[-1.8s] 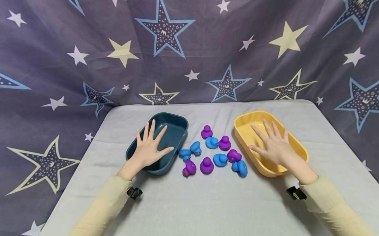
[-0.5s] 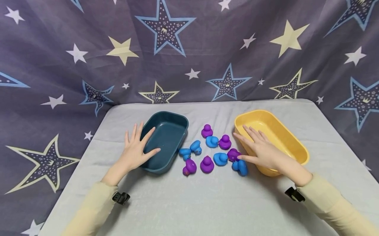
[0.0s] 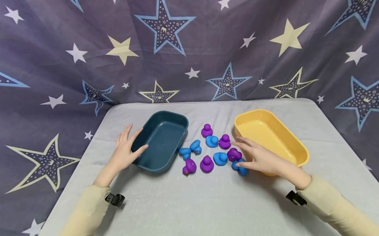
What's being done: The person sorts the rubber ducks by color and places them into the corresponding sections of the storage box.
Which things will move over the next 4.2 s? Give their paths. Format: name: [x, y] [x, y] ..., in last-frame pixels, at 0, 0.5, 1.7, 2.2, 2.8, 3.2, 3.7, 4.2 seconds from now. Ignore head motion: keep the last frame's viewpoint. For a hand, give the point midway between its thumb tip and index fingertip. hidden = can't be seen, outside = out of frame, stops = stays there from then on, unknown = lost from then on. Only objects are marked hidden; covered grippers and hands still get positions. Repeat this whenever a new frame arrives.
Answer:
blue rubber duck: [240, 167] [240, 167] [241, 168] [241, 167] [240, 168] [237, 167] [233, 164] [226, 158]
left hand: [142, 137] [135, 138] [130, 140] stops
right hand: [229, 153] [231, 161] [236, 170] [236, 170] [235, 169] [233, 169] [228, 165] [222, 159]

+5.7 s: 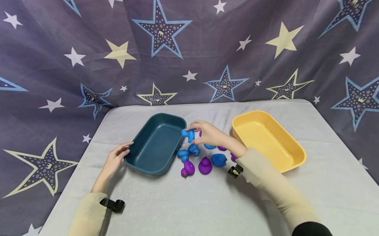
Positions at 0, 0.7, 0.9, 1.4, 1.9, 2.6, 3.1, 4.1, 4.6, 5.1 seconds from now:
blue rubber duck: [189, 134] [180, 126] [179, 126] [173, 134] stops
right hand: [185, 136] [176, 127] [175, 127] [173, 127] [177, 128] [189, 132] [198, 138] [213, 152] [215, 156] [215, 158]

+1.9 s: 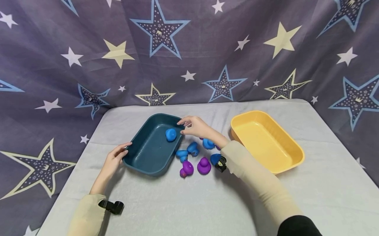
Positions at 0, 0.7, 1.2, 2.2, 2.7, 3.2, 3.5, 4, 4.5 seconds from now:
right hand: [176, 128] [187, 133] [197, 138] [211, 152] [213, 156] stops

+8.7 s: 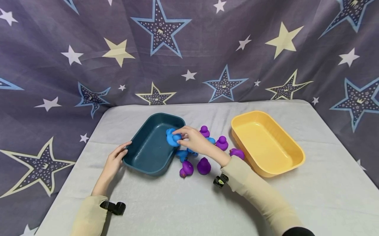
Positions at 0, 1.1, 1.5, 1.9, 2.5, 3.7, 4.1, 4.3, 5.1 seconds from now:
blue rubber duck: [174, 140] [167, 140] [168, 148] stops
right hand: [172, 138] [163, 138] [163, 138] [166, 137] [176, 136] [197, 136] [200, 137] [201, 138] [204, 140]

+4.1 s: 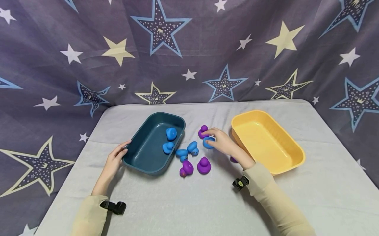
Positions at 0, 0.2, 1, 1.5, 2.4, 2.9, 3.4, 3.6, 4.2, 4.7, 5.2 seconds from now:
blue rubber duck: [208, 142] [208, 142] [209, 142] [209, 142] [208, 142] [208, 142] [208, 142] [208, 142] [206, 141] [204, 140] [200, 139]

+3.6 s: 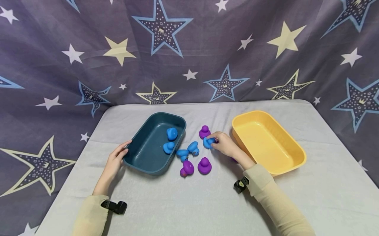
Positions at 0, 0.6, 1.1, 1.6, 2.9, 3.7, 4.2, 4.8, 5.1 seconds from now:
blue rubber duck: [209, 142] [207, 141] [205, 140] [201, 139] [184, 136] [168, 142] [163, 148] [160, 152] [159, 154]
right hand: [205, 141] [204, 139] [201, 138] [197, 137] [180, 135] [163, 141] [159, 146] [156, 151] [155, 152]

